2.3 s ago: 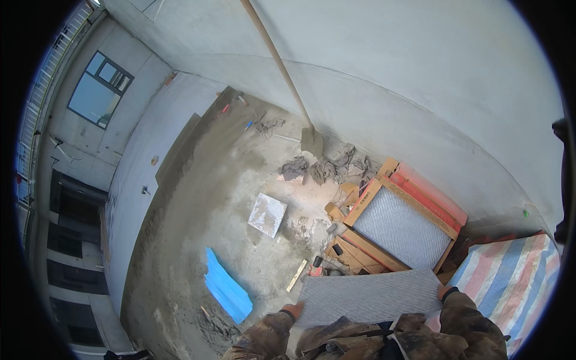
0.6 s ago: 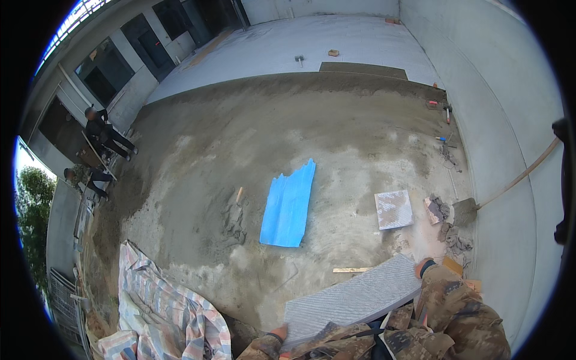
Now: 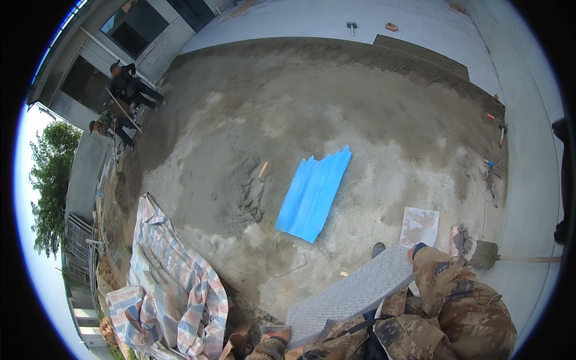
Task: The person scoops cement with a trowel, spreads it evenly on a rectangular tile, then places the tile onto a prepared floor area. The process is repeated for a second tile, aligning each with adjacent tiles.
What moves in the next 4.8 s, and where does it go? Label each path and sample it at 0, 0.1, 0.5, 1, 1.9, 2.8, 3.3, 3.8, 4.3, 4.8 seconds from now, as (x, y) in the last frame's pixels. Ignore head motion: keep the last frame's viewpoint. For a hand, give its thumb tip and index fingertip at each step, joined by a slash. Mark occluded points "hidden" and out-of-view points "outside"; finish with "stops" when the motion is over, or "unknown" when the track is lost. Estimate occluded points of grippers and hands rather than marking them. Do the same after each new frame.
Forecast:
stack of two gray rectangular tiles: (351, 295) (358, 290) (357, 264) (337, 237) (324, 215) (321, 213) (308, 205) (296, 198) (292, 191) (296, 194)
left hand: (289, 325)/(285, 329) (296, 324)/(292, 332) (307, 310)/(308, 314) (292, 285)/(295, 294) (302, 263)/(304, 265) (294, 256)/(296, 262) (278, 246)/(284, 245) (269, 238)/(276, 238) (262, 229)/(270, 230) (263, 230)/(270, 230)
right hand: (412, 256)/(414, 254) (417, 250)/(419, 248) (409, 216)/(410, 215) (380, 189)/(383, 188) (346, 174)/(356, 174) (349, 174)/(352, 174) (338, 169)/(342, 168) (321, 165)/(326, 164) (305, 159)/(312, 160) (304, 156)/(312, 156)

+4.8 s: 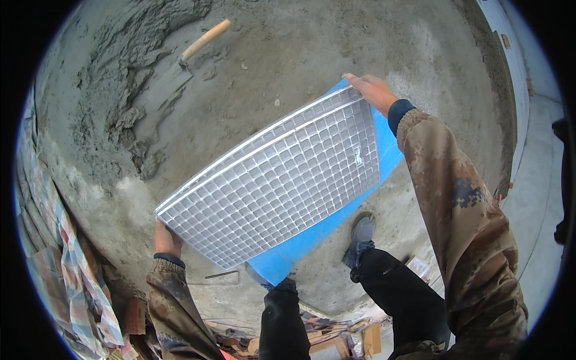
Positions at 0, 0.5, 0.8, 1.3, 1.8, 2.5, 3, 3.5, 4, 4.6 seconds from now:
left hand: (158, 214)/(174, 208) (171, 219)/(186, 210) (185, 230)/(192, 222) (190, 227)/(193, 224) (188, 222)/(193, 219) (267, 352)/(273, 349) outside outside outside (470, 262)/(465, 254)
right hand: (349, 77)/(356, 85) (368, 139)/(371, 140) (366, 137)/(370, 141) (364, 136)/(366, 132) (364, 137)/(368, 135) (432, 290)/(432, 288) (479, 301)/(475, 306) (518, 233)/(513, 236) (535, 201)/(530, 202) (539, 65)/(538, 70)

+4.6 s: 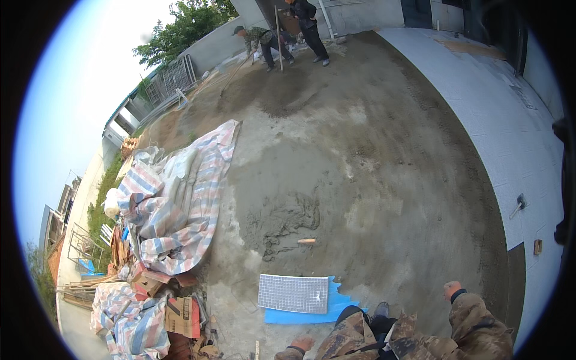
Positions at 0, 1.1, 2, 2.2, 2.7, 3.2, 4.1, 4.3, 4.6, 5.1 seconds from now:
wooden-handled trowel: (300, 241) (300, 241) (300, 241) (300, 241) (297, 242) (298, 240) (285, 226) (285, 227) (281, 226) (280, 227)
left hand: (310, 337)/(313, 338) (343, 318)/(347, 318) (344, 313)/(347, 315) (333, 301)/(333, 307) (314, 297)/(300, 304) stops
right hand: (445, 287)/(443, 291) (394, 206)/(395, 210) (335, 229)/(339, 228) (323, 233)/(326, 232) (317, 242)/(316, 237) (311, 243)/(314, 243) (292, 228)/(295, 228) stops

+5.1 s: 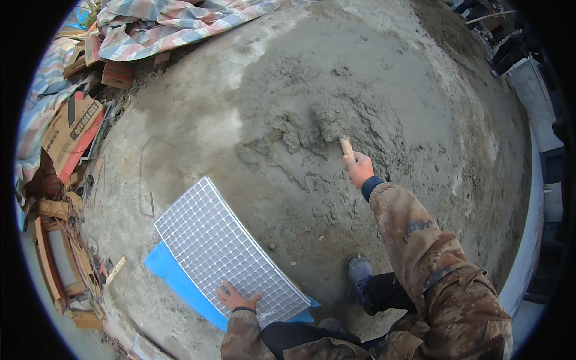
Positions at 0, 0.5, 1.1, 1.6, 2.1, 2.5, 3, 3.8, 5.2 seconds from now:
wooden-handled trowel: (344, 140) (329, 169) (241, 286) (251, 290) (373, 239) (379, 198) (388, 186) (307, 222) (258, 299)
left hand: (259, 297)/(222, 283) (261, 291)/(223, 280) (268, 309)/(231, 300) (268, 311)/(231, 301) (263, 313)/(225, 301) (261, 314)/(222, 302) (261, 314)/(224, 302) (269, 309)/(231, 300) (265, 313)/(231, 309)
right hand: (345, 155)/(345, 160) (342, 188)/(341, 187) (280, 279)/(268, 274) (286, 293)/(277, 282) (362, 248)/(359, 257) (370, 205)/(370, 214) (381, 196)/(381, 207) (323, 229)/(325, 232) (279, 284)/(274, 271)

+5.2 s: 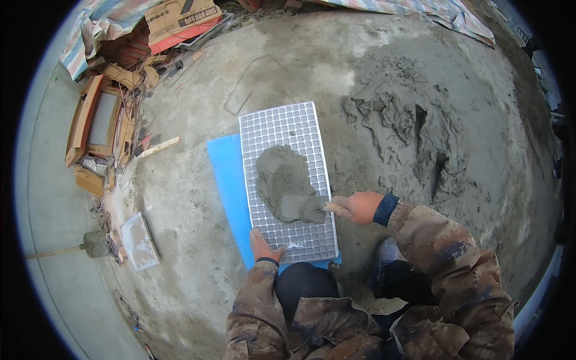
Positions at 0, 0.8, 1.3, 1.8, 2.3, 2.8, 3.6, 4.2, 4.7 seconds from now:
wooden-handled trowel: (320, 209) (316, 201) (323, 207) (303, 188) (288, 181) (307, 216) (298, 166) (299, 221) (304, 210)
left hand: (286, 249)/(257, 229) (285, 258)/(259, 236) (281, 255)/(257, 235) (266, 278)/(250, 273) (290, 315)/(273, 302) (321, 319)/(301, 303) (316, 317)/(302, 303) (314, 314)/(302, 300) (319, 320)/(305, 305)
right hand: (339, 211)/(335, 201) (338, 201)/(328, 189) (344, 201)/(333, 196) (316, 185)/(308, 177) (309, 180)/(302, 175) (329, 207)/(314, 201) (316, 175)/(305, 162) (321, 214)/(306, 208) (329, 200)/(312, 199)

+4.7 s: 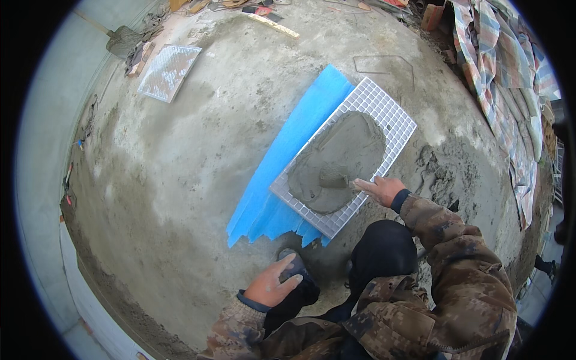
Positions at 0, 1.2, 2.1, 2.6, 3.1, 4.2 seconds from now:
wooden-handled trowel: (347, 183) (359, 201) (388, 180) (359, 182) (368, 158) (395, 171)
left hand: (298, 280)/(290, 256) (296, 279)/(290, 255) (294, 272)/(289, 250) (297, 270)/(291, 248) (296, 270)/(289, 251) (294, 266)/(290, 245)
right hand: (371, 195)/(361, 182) (380, 209)/(369, 196) (398, 202)/(394, 186) (387, 195)/(373, 184) (379, 178)/(380, 160) (404, 194)/(403, 178)

